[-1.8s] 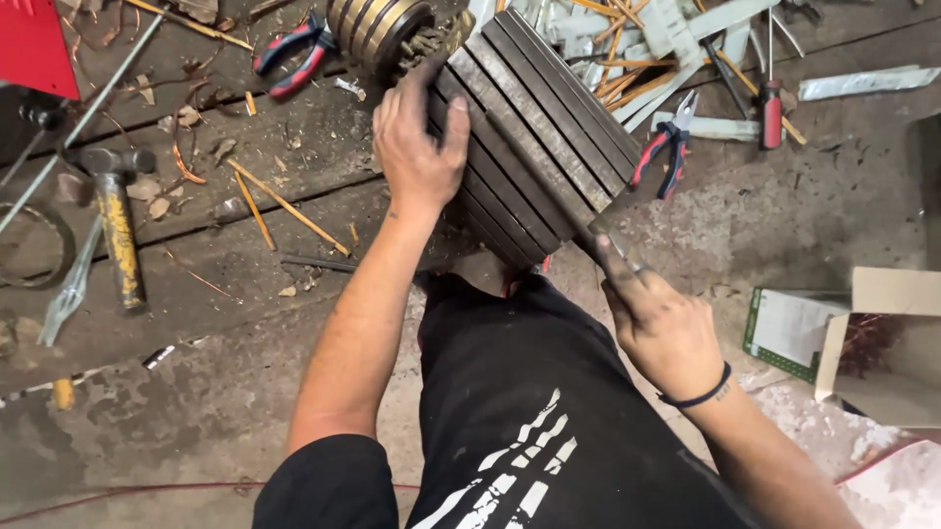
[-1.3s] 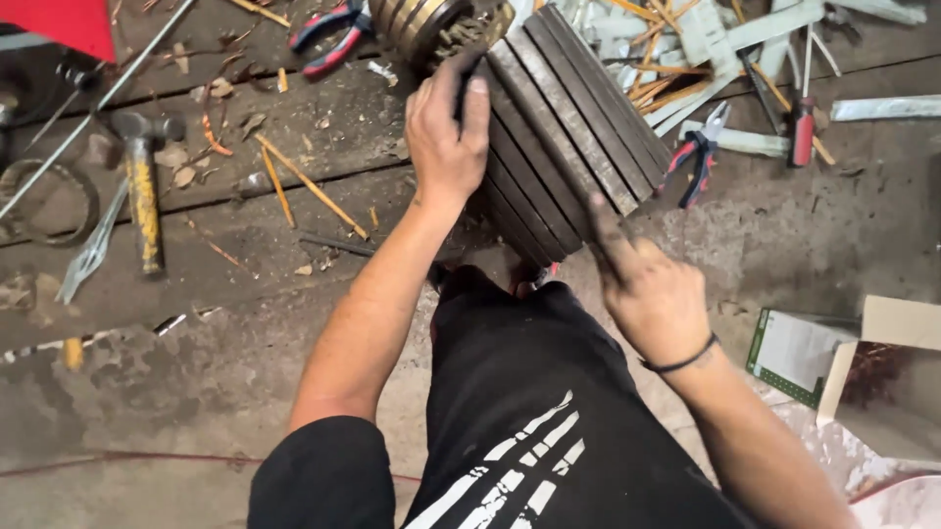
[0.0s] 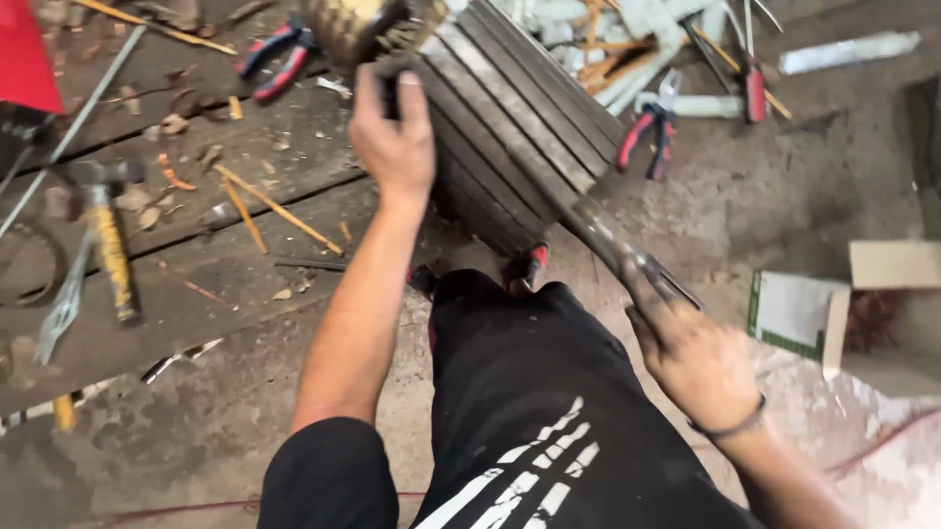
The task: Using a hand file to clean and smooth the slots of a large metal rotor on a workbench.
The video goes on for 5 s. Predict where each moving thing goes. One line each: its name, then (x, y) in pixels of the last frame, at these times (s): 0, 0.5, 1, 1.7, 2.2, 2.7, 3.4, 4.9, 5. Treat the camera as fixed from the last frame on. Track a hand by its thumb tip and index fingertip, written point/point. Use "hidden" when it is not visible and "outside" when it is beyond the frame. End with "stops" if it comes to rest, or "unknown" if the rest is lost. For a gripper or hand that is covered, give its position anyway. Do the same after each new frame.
flat metal hand file with black and orange handle: (591, 235) (589, 244) (564, 212) (557, 200) (568, 204) (568, 190) (562, 183) (595, 225) (619, 252)
left hand: (404, 77)/(402, 73) (409, 85)/(405, 85) (405, 84)/(407, 78) (394, 92)/(401, 67) (602, 227)/(621, 175) (601, 189)/(616, 134) (601, 132)/(585, 40) (646, 184)/(637, 110) (663, 218)/(654, 150)
right hand: (631, 317)/(629, 266) (629, 320)/(628, 266) (593, 281)/(592, 224) (597, 284)/(600, 226) (593, 265)/(597, 239) (609, 274)/(603, 267) (606, 240)/(592, 240) (637, 283)/(632, 290) (652, 306)/(641, 302)

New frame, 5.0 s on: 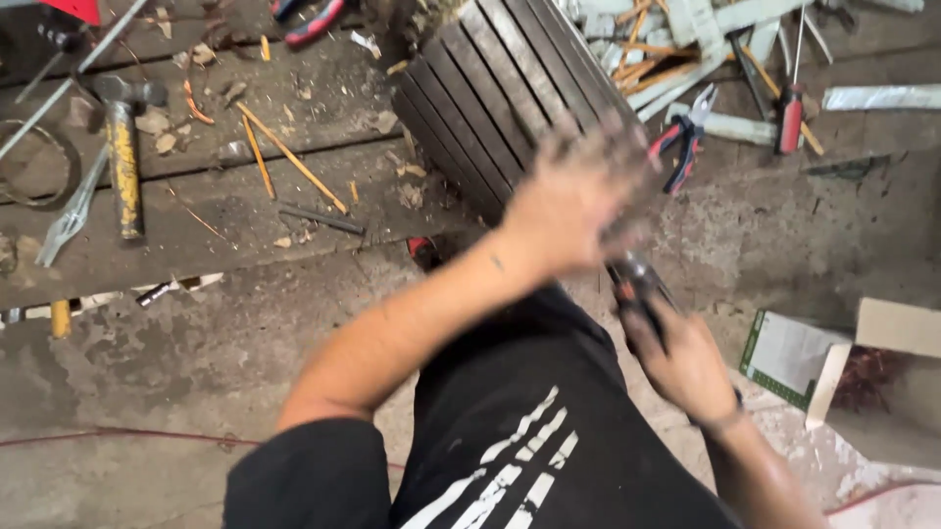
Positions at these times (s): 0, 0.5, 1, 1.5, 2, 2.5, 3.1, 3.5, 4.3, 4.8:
flat metal hand file with black and orange handle: (606, 253) (575, 194) (572, 204) (627, 263) (629, 293) (591, 241) (586, 210) (606, 263) (563, 169) (557, 164)
left hand: (653, 225)/(658, 156) (628, 160)/(636, 75) (625, 162)/(626, 82) (659, 229)/(680, 156) (657, 266)/(683, 203) (627, 180)/(638, 127) (620, 157)/(627, 84) (638, 227)/(648, 161) (602, 116)/(607, 42) (596, 100)/(599, 23)
right hand: (629, 313)/(621, 308) (603, 267)/(604, 273) (602, 264)/(602, 280) (679, 322)/(645, 331) (662, 355)/(638, 341) (630, 295)/(606, 295) (627, 278)/(614, 271) (642, 327)/(625, 323) (599, 239)/(597, 268) (591, 242)/(593, 256)

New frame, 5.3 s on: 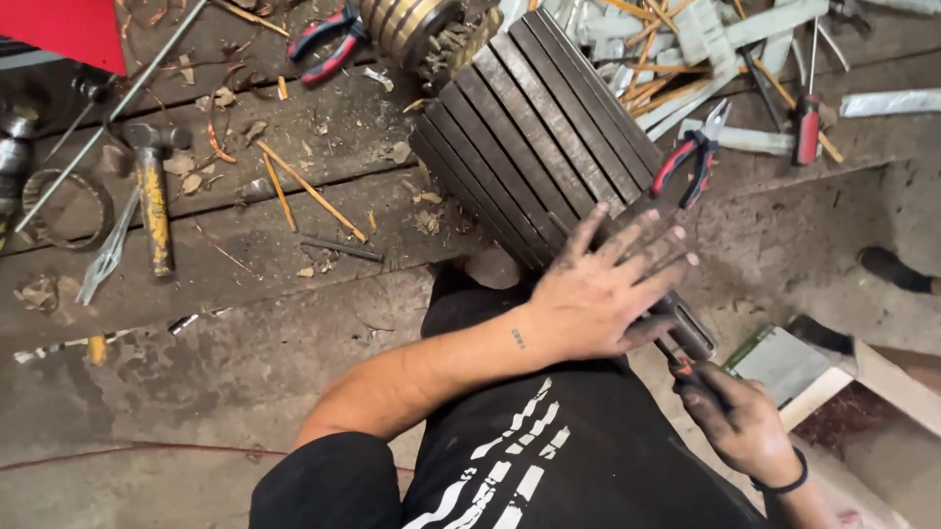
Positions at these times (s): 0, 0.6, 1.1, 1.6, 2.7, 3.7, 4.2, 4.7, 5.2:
flat metal hand file with black and orange handle: (647, 323) (608, 308) (613, 323) (577, 252) (586, 280) (592, 287) (545, 201) (562, 230) (591, 285)
left hand: (679, 326)/(697, 256) (676, 281)/(698, 208) (667, 298)/(703, 227) (633, 193)/(650, 112) (640, 221)/(653, 148) (645, 249)/(662, 166) (612, 131)/(599, 21) (610, 150)/(613, 51) (643, 227)/(654, 140)
right hand: (687, 394)/(680, 367) (640, 375)/(644, 364) (645, 389)/(652, 380) (606, 313)/(616, 311) (618, 343)/(615, 326) (623, 357)/(620, 338) (576, 266)/(569, 252) (598, 294)/(591, 291) (621, 347)/(614, 342)

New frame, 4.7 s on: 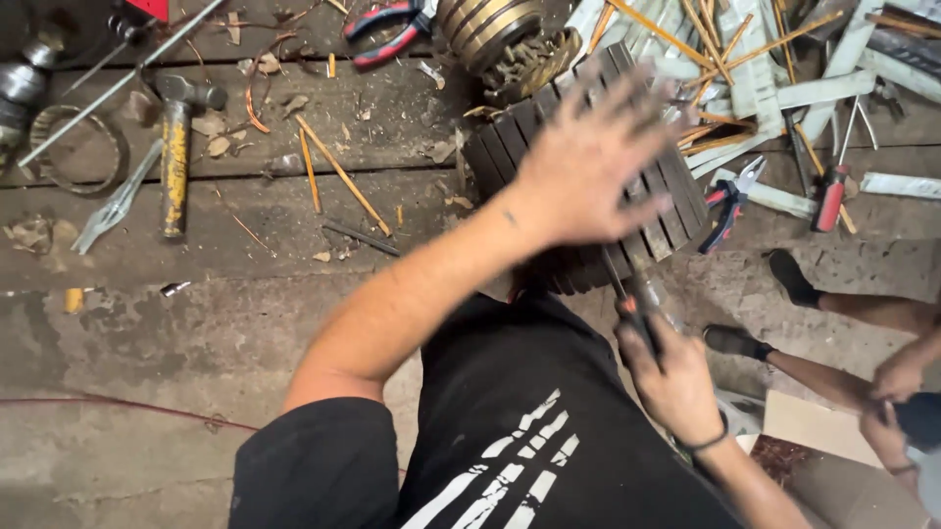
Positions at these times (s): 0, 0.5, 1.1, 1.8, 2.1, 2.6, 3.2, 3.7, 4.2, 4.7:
flat metal hand file with black and orange handle: (609, 264) (626, 323) (620, 295) (613, 281) (607, 263) (619, 280) (610, 280) (608, 300) (599, 258) (596, 237)
left hand: (682, 201)/(698, 104) (692, 278)/(720, 197) (678, 248)/(704, 163) (685, 208)/(705, 121) (677, 238)/(681, 150) (696, 249)/(720, 155) (680, 256)/(703, 174) (691, 260)/(709, 189) (673, 190)/(689, 101) (673, 162)/(687, 65)
right hand: (629, 331)/(619, 326) (643, 386)/(634, 379) (633, 363)/(640, 358) (628, 350)/(636, 353) (616, 312)/(625, 325) (641, 349)/(643, 339) (638, 358)/(637, 318) (630, 380)/(636, 337) (615, 331)/(618, 290) (612, 319)/(616, 275)

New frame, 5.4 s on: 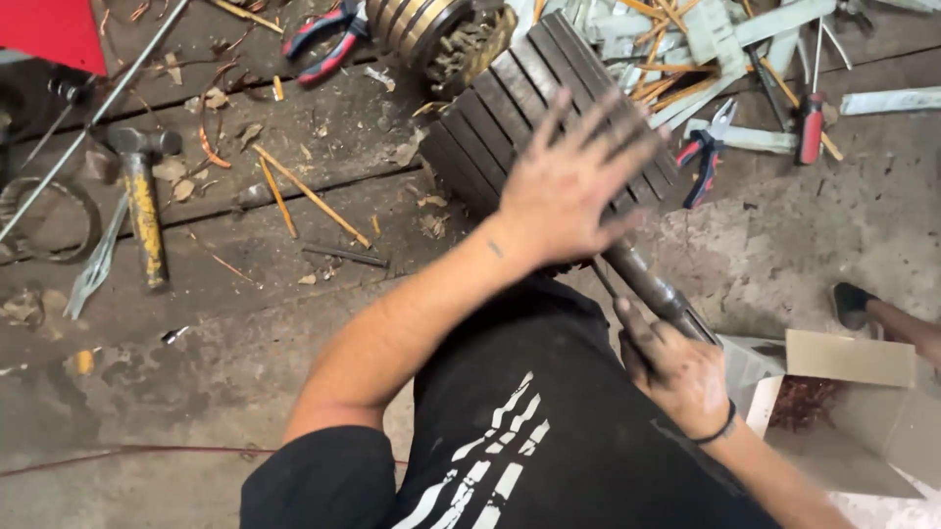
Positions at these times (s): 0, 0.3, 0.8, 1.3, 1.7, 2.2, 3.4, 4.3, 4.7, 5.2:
flat metal hand file with black and orange handle: (600, 272) (588, 255) (598, 283) (596, 278) (609, 307) (601, 291) (567, 305) (572, 256) (583, 274) (561, 251)
left hand: (664, 219)/(670, 123) (647, 186)/(644, 108) (661, 237)/(668, 151) (661, 252)/(682, 160) (679, 289)/(700, 199) (677, 263)/(686, 173) (642, 288)/(661, 215) (613, 200)/(620, 116) (636, 243)/(648, 162) (606, 210)/(618, 117)
right hand: (628, 333)/(625, 301) (614, 323)/(615, 285) (629, 357)/(631, 320) (621, 338)/(619, 297) (639, 364)/(636, 335) (627, 354)/(628, 319) (588, 368)/(610, 337) (587, 308)/(597, 305) (599, 329)/(609, 328) (578, 304)/(588, 309)

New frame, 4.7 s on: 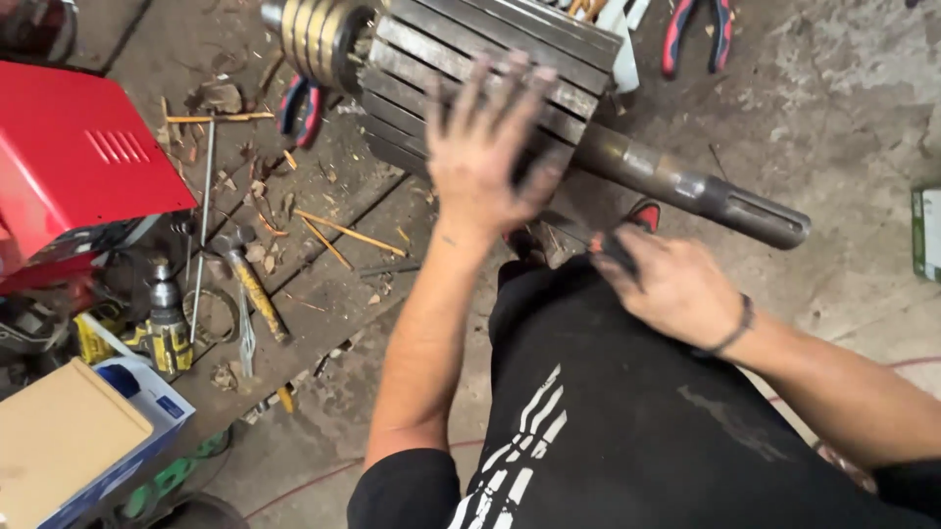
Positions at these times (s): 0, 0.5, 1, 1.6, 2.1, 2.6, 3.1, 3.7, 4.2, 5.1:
flat metal hand file with black and orange handle: (544, 215) (517, 199) (511, 192) (549, 219) (516, 199) (522, 194) (531, 204) (559, 225) (561, 243) (556, 239)
left hand: (566, 163)/(545, 74) (528, 142)/(497, 45) (512, 123)/(483, 34) (563, 152)/(550, 67) (527, 123)/(495, 38) (536, 121)/(506, 34) (539, 134)/(509, 37) (587, 171)/(546, 75) (566, 201)/(554, 105) (563, 173)/(533, 75)
right hand: (599, 261)/(617, 256) (569, 244)/(589, 243) (570, 240)/(593, 241) (614, 259)/(622, 251) (573, 237)/(578, 220) (588, 233)/(613, 248) (590, 240)/(603, 245) (619, 268)/(623, 259) (621, 281)/(642, 295) (606, 272)/(616, 268)

